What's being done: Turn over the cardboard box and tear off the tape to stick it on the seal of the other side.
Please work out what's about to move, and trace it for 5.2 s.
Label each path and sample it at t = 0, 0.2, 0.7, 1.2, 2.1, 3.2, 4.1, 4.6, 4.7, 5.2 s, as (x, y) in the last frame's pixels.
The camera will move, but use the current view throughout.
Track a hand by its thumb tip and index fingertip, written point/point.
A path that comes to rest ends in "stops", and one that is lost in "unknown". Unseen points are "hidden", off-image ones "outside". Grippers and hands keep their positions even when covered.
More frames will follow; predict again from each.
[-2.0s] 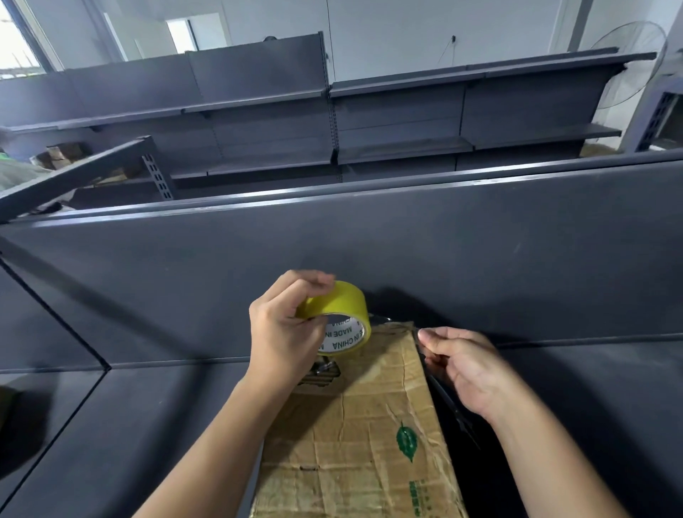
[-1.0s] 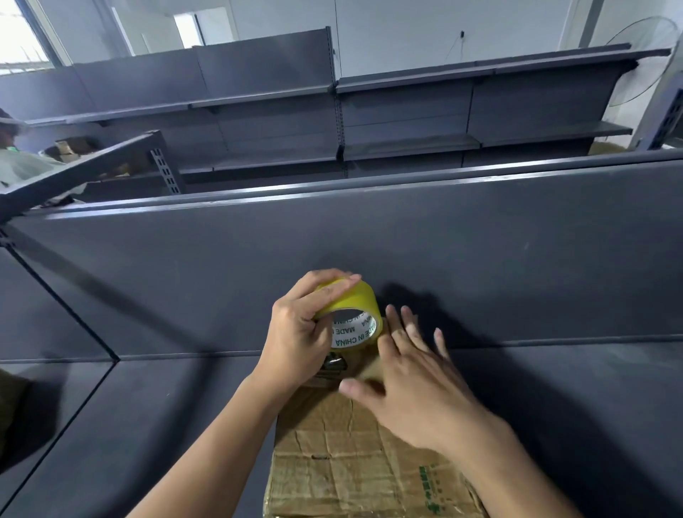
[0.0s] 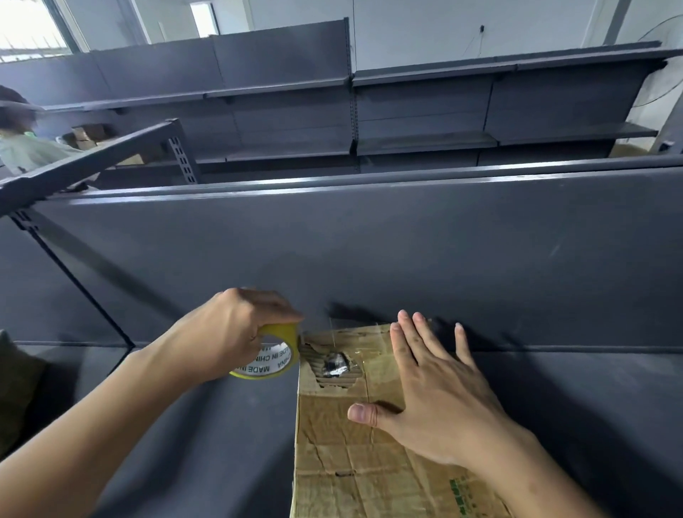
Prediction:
brown cardboard box: (384, 433) (384, 436) (375, 436) (386, 441) (420, 418) (411, 430) (406, 448) (374, 443) (391, 444) (413, 461)
yellow tape roll: (265, 349) (264, 375) (281, 368) (279, 349) (446, 288) (261, 357) (301, 373) (362, 315) (389, 321) (428, 331)
left hand: (244, 336)/(298, 317) (235, 365)/(293, 334) (280, 363)/(299, 337) (262, 362)/(262, 307) (424, 296)/(420, 258) (259, 341)/(284, 327) (335, 417)/(316, 346) (344, 321)/(334, 276) (371, 324)/(360, 274) (393, 335)/(411, 270)
right hand: (349, 408)/(395, 318) (349, 412)/(393, 320) (263, 417)/(328, 331) (292, 397)/(314, 311) (421, 346)/(442, 304) (408, 352)/(427, 297) (307, 388)/(321, 323) (409, 352)/(386, 298) (436, 362)/(407, 318) (409, 391)/(453, 335)

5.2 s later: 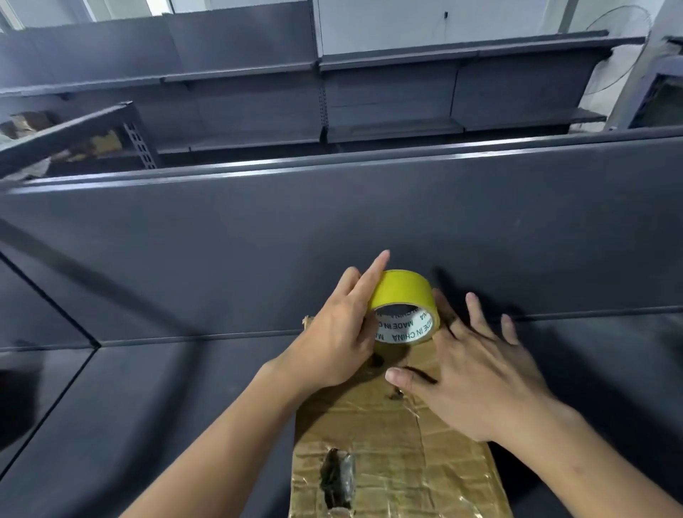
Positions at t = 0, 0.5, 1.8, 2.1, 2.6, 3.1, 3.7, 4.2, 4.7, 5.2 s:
brown cardboard box: (393, 429) (390, 422) (390, 429) (394, 423) (380, 414) (425, 420) (423, 412) (420, 411) (416, 410) (416, 415)
yellow tape roll: (402, 307) (290, 321) (280, 362) (280, 361) (325, 269) (426, 273) (385, 283) (282, 326) (302, 351) (306, 356)
left hand: (369, 312)/(384, 248) (289, 312)/(325, 287) (306, 391)/(302, 323) (300, 387)/(299, 315) (315, 326)/(307, 309) (398, 274)/(389, 226) (362, 268)/(379, 211) (254, 310)/(305, 287) (312, 338)/(321, 311) (315, 346)/(325, 314)
right hand: (387, 363)/(426, 309) (391, 364)/(427, 296) (272, 401)/(327, 311) (286, 390)/(304, 309) (361, 313)/(359, 246) (418, 330)/(420, 297) (415, 332)/(430, 276) (413, 330)/(435, 273) (402, 335)/(431, 280) (318, 376)/(335, 297)

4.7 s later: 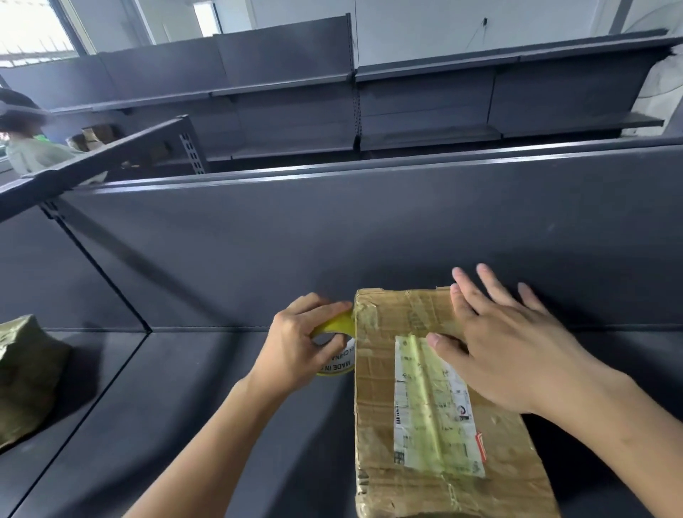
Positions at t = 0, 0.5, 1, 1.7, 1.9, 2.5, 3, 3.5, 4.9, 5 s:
brown cardboard box: (440, 404) (440, 409) (417, 411) (418, 433) (417, 427) (417, 427) (415, 425) (410, 431) stops
yellow tape roll: (332, 342) (336, 346) (346, 291) (430, 310) (376, 303) (293, 329) (294, 350) (292, 357) (293, 356) (296, 342)
left hand: (342, 331)/(351, 306) (344, 338)/(354, 309) (334, 310)/(319, 275) (400, 313)/(406, 266) (343, 301)/(367, 247) (256, 324)/(302, 292) (262, 338)/(302, 316) (318, 378)/(305, 327) (282, 373)/(271, 320) (286, 357)/(277, 318)
right hand: (428, 330)/(459, 280) (347, 364)/(365, 293) (389, 323)/(392, 258) (421, 360)/(459, 346) (422, 359)/(451, 296) (418, 361)/(447, 299) (418, 364)/(439, 305) (333, 385)/(392, 319) (314, 363)/(323, 332) (323, 348)/(324, 318)

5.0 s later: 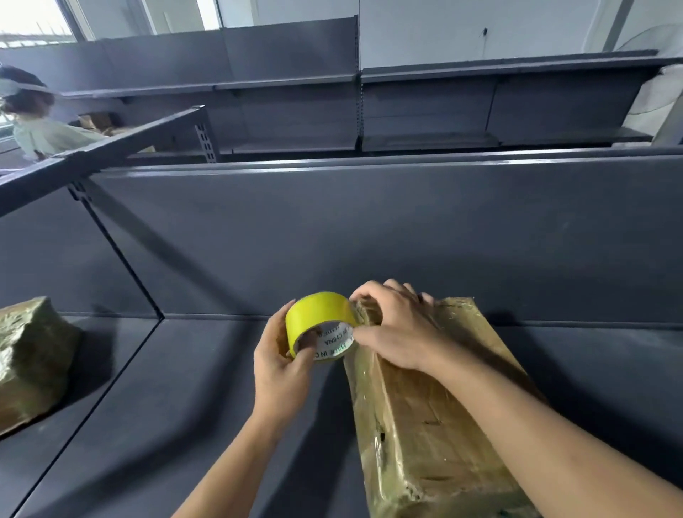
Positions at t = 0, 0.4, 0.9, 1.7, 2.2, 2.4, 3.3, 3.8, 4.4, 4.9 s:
brown cardboard box: (440, 411) (398, 386) (444, 387) (447, 399) (452, 399) (454, 400) (471, 404) (450, 423) (452, 437) (449, 428)
yellow tape roll: (321, 327) (407, 257) (474, 272) (333, 301) (321, 341) (334, 352) (358, 328) (437, 307) (465, 317) (419, 316)
left hand: (311, 341)/(302, 304) (388, 253)/(387, 234) (443, 274)/(448, 215) (300, 284)/(346, 258) (292, 326)/(340, 301) (332, 336)/(353, 310) (347, 338)/(325, 282) (414, 310)/(407, 259) (440, 323)/(453, 261) (399, 303)/(431, 265)
right hand: (353, 331)/(349, 304) (420, 311)/(409, 297) (452, 313)/(469, 318) (447, 316)/(455, 291) (450, 316)/(458, 279) (448, 312)/(436, 274) (413, 317)/(421, 301) (484, 291)/(457, 311) (462, 310)/(460, 331) (461, 306)/(484, 331)

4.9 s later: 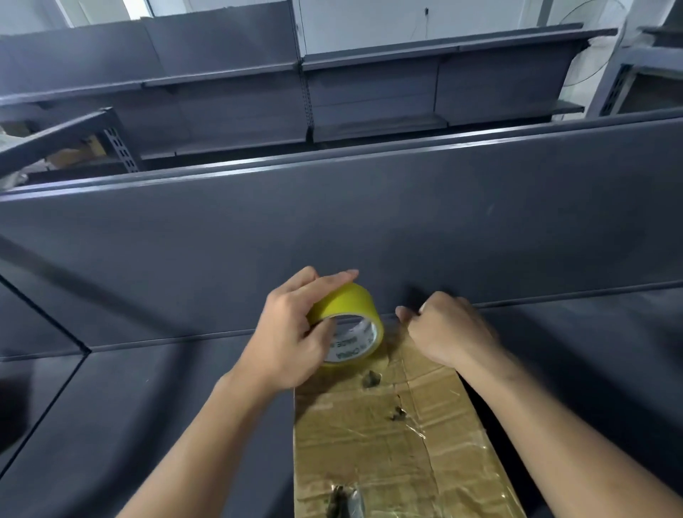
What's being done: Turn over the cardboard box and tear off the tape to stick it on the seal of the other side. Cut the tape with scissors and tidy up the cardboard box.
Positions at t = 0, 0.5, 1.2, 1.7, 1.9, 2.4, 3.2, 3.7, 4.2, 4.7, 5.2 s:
brown cardboard box: (395, 433) (396, 427) (402, 438) (410, 441) (415, 440) (407, 437) (364, 398) (364, 392) (332, 365) (337, 359) (343, 347)
yellow tape roll: (346, 325) (282, 336) (265, 385) (268, 385) (268, 385) (266, 389) (235, 432) (230, 433) (246, 476) (257, 463) (271, 440)
left hand: (323, 314)/(354, 268) (272, 323)/(312, 297) (278, 380)/(298, 342) (298, 439)/(299, 346) (298, 438)/(298, 347) (299, 437)/(293, 352) (272, 412)/(223, 343) (275, 346)/(285, 333) (259, 379)/(276, 353) (281, 329)/(286, 338) (288, 320)/(286, 336)
right hand: (398, 303)/(424, 325) (413, 298)/(424, 315) (412, 296)/(426, 317) (358, 313)/(395, 347) (305, 336)/(334, 310) (292, 337)/(328, 346) (225, 355)/(267, 374) (472, 346)/(479, 334) (403, 301)/(400, 326) (476, 381)/(465, 378) (460, 378)/(463, 386)

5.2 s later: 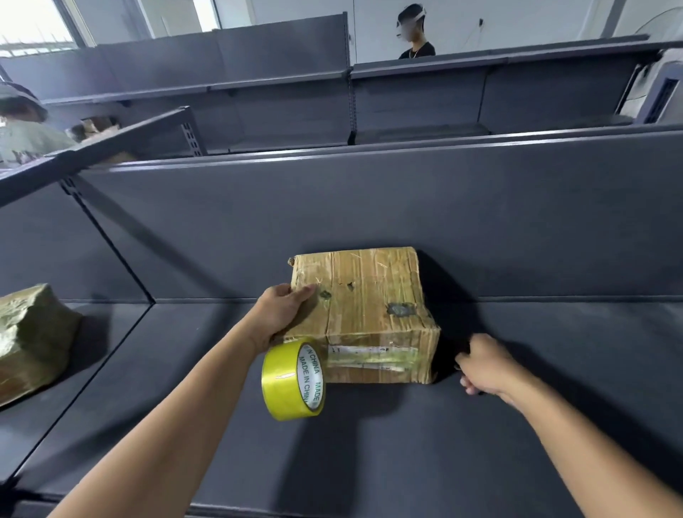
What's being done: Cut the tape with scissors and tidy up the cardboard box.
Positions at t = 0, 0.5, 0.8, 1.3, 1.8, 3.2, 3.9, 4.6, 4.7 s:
yellow tape roll: (293, 379) (296, 377) (297, 377) (286, 377) (274, 382) (282, 386) (279, 392) (251, 368) (258, 365)
black-handled scissors: (457, 365) (439, 285) (425, 283) (364, 355) (362, 384) (329, 364) (334, 363) (339, 397) (338, 396)
left hand: (316, 284)/(313, 300) (295, 284)/(302, 296) (281, 283)/(291, 304) (287, 363)/(302, 366) (278, 373)/(299, 369) (286, 386)/(300, 373) (286, 392)/(298, 373) (265, 383)/(261, 328) (273, 382)/(265, 326)
right hand: (463, 354)/(465, 361) (412, 290)/(429, 305) (403, 295)/(430, 309) (337, 368)/(363, 373) (354, 419)/(388, 414) (332, 404)/(371, 382) (334, 400)/(378, 377) (355, 430)/(366, 408) (351, 430)/(368, 407)

